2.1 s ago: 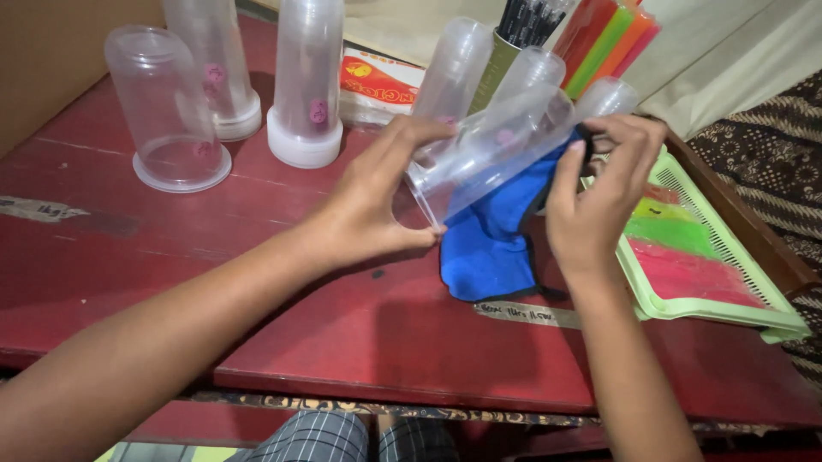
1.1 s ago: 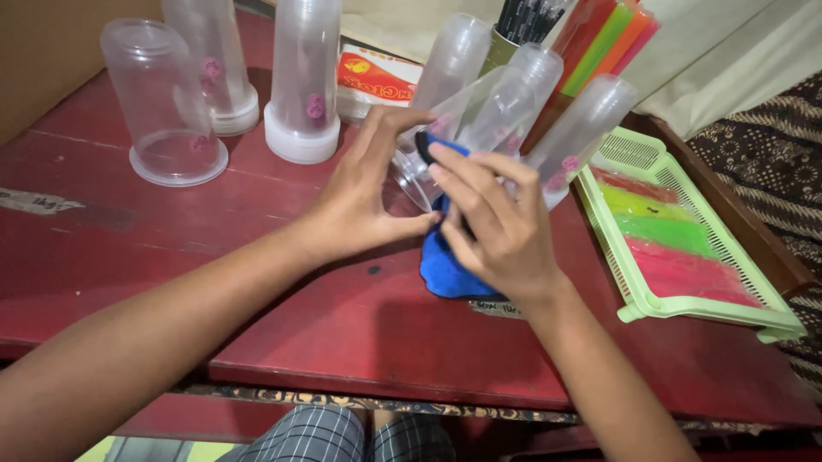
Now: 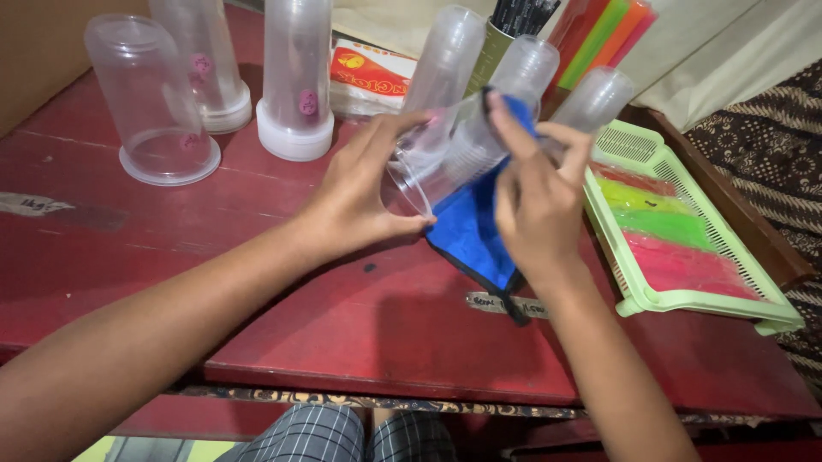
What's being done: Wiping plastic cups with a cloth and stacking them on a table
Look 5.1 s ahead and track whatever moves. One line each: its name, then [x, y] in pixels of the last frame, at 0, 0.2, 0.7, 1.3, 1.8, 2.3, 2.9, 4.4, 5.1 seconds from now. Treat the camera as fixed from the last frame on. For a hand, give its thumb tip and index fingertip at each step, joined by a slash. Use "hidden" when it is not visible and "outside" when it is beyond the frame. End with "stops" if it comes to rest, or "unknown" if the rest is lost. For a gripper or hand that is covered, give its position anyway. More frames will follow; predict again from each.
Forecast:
clear plastic cup with pink sticker: [452, 151] [454, 130] [457, 132] [456, 135] [451, 124] [469, 142] [461, 107] [473, 140] [459, 125]
blue and grey cloth: [480, 225] [439, 218] [471, 233] [475, 229] [448, 236] [481, 224] [442, 232] [484, 219] [441, 234]
left hand: [430, 223]/[431, 119] [419, 204]/[420, 116] [416, 201]/[422, 116] [411, 200]/[425, 127] [412, 202]/[414, 108] [408, 206]/[439, 127] [420, 188]/[419, 97] [426, 196]/[440, 123] [419, 200]/[420, 107]
right hand: [521, 158]/[499, 112] [453, 199]/[418, 176] [490, 167]/[479, 128] [507, 157]/[496, 126] [468, 179]/[435, 160] [543, 146]/[545, 100] [447, 196]/[435, 166] [558, 146]/[564, 84] [462, 193]/[430, 161]

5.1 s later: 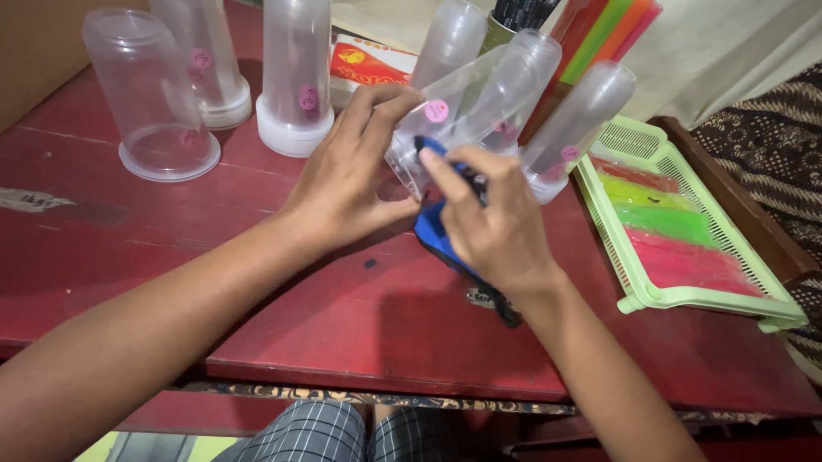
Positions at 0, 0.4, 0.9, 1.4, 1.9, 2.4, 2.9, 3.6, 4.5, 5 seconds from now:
clear plastic cup with pink sticker: [460, 118] [471, 135] [463, 126] [465, 132] [462, 134] [460, 141] [462, 138] [473, 142] [472, 116] [433, 78]
blue and grey cloth: [442, 228] [479, 218] [442, 228] [473, 222] [466, 225] [468, 227] [454, 228] [481, 222] [427, 230] [456, 227]
left hand: [419, 195]/[420, 100] [425, 194]/[439, 120] [424, 193]/[429, 109] [421, 197]/[434, 111] [426, 197]/[437, 113] [432, 210]/[430, 117] [431, 199]/[434, 120] [419, 204]/[441, 133] [428, 186]/[415, 120] [428, 159]/[356, 93]
right hand: [463, 188]/[431, 155] [545, 143]/[549, 82] [462, 190]/[436, 153] [515, 155]/[511, 97] [496, 162]/[510, 97] [509, 163]/[495, 104] [477, 174]/[473, 119] [553, 146]/[559, 83] [439, 205]/[409, 186] [480, 178]/[490, 154]

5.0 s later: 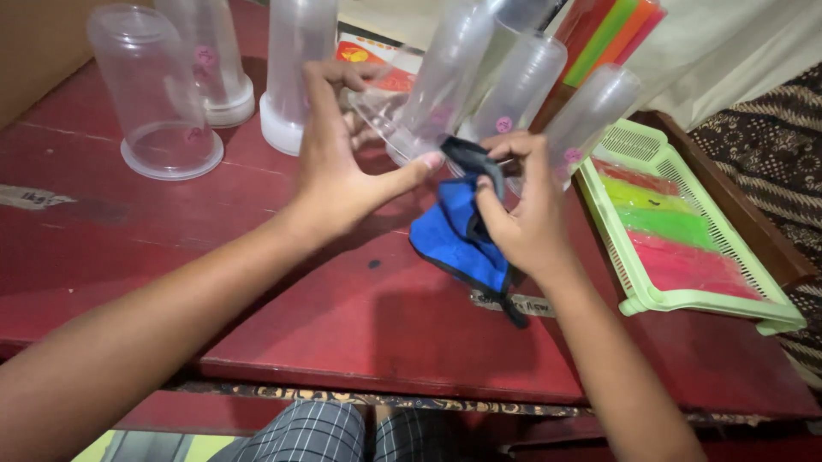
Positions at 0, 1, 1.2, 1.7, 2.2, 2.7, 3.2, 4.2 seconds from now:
clear plastic cup with pink sticker: [443, 80] [497, 99] [523, 129] [786, 67] [705, 88] [766, 66] [659, 52] [587, 117]
blue and grey cloth: [462, 228] [447, 250] [464, 252] [480, 242] [492, 236] [499, 237] [496, 229] [466, 222]
left hand: [436, 161]/[365, 94] [437, 176]/[401, 97] [466, 216]/[429, 125] [461, 283]/[489, 234] [458, 280]/[473, 250] [457, 277]/[476, 245] [455, 277]/[476, 243] [455, 234]/[461, 166]
right hand: [486, 180]/[497, 156] [431, 223]/[417, 182] [496, 198]/[486, 117] [652, 127]/[774, 83] [644, 126]/[715, 93] [724, 97]/[763, 69] [594, 116]/[639, 72] [550, 165]/[571, 137]

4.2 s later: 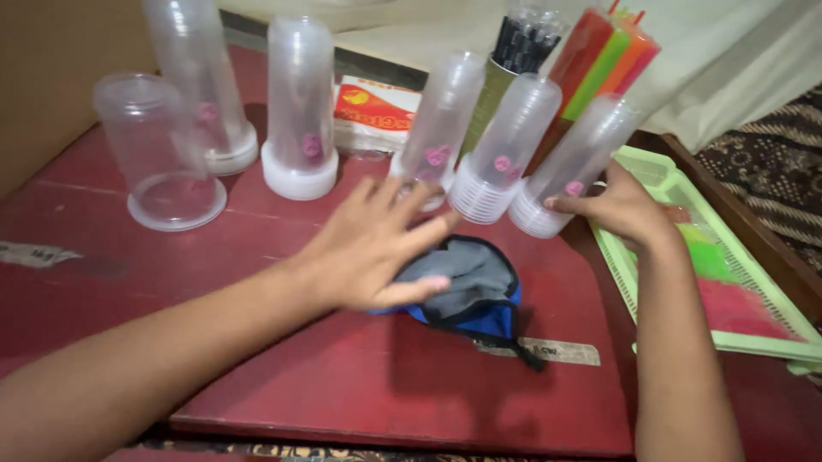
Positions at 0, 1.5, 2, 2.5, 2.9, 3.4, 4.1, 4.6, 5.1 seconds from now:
stack of clear plastic cups: [301, 108] [348, 109] [466, 235] [462, 224] [462, 222] [458, 228] [447, 246] [447, 240] [442, 240]
left hand: [451, 282]/[454, 213] [362, 171]/[304, 70] [400, 263]/[478, 216] [411, 269]/[425, 160] [403, 267]/[429, 146] [401, 273]/[430, 152] [402, 290]/[423, 184] [399, 277]/[408, 186] [393, 276]/[415, 179]
right hand: [549, 202]/[570, 172] [592, 148]/[606, 135] [522, 239]/[482, 191] [543, 240]/[494, 203] [523, 253]/[487, 200] [514, 256]/[483, 208] [531, 303]/[459, 241] [517, 301]/[464, 245] [507, 302]/[461, 244]

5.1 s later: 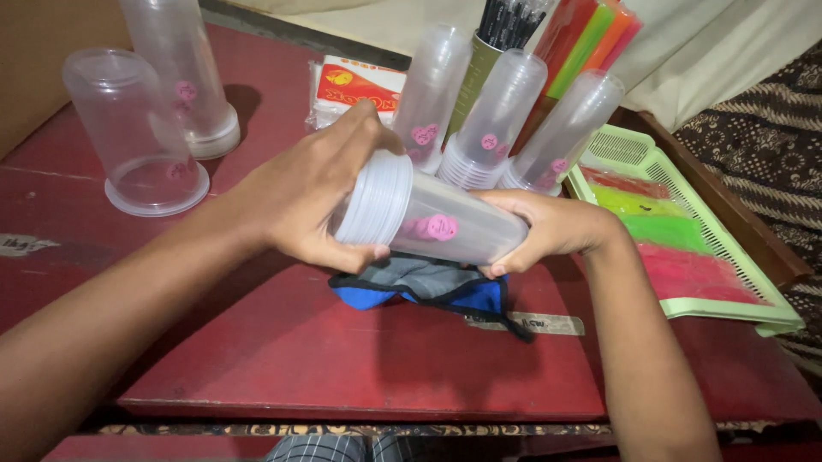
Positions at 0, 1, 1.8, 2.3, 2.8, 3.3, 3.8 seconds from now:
stack of clear plastic cups: [429, 216] [412, 203] [396, 171] [420, 193] [404, 167] [416, 192] [393, 154]
left hand: [381, 252]/[401, 153] [403, 201]/[411, 143] [379, 140]/[364, 113] [395, 176]/[396, 133] [382, 160]/[378, 108] [394, 189]/[393, 133] [366, 134]/[353, 93]
right hand: [493, 277]/[447, 221] [447, 268]/[412, 194] [439, 233]/[433, 159] [464, 258]/[450, 210] [450, 237]/[435, 163] [464, 265]/[444, 217] [450, 217]/[441, 140]

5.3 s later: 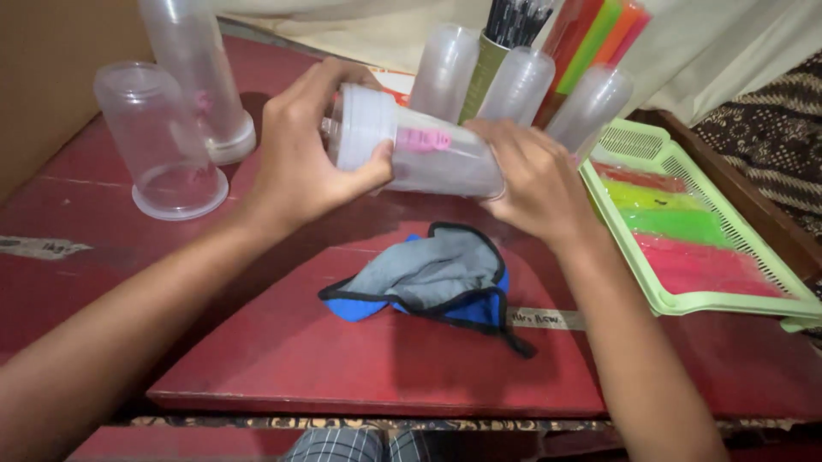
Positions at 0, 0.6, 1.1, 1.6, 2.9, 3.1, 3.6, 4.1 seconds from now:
blue and grey cloth: [426, 277] [426, 277] [426, 277] [426, 277] [426, 277] [426, 277] [426, 277] [437, 252]
stack of clear plastic cups: [416, 149] [416, 150] [396, 102] [328, 56] [328, 91] [324, 79] stops
clear plastic cup with pink sticker: hidden [440, 158] [534, 138] [535, 117] [472, 192] [475, 181] [409, 119] [399, 105]
left hand: [384, 149]/[370, 93] [376, 124]/[362, 97] [317, 87]/[314, 56] [271, 81]/[334, 96] [348, 154]/[291, 103] [344, 135]/[298, 83] [373, 144]/[357, 93] [341, 141]/[347, 111]
right hand: [483, 181]/[469, 126] [504, 204]/[481, 124] [538, 217]/[516, 154] [566, 173]/[531, 126] [525, 175]/[515, 147] [525, 170]/[524, 142] [481, 229]/[463, 190] [448, 270]/[406, 221]

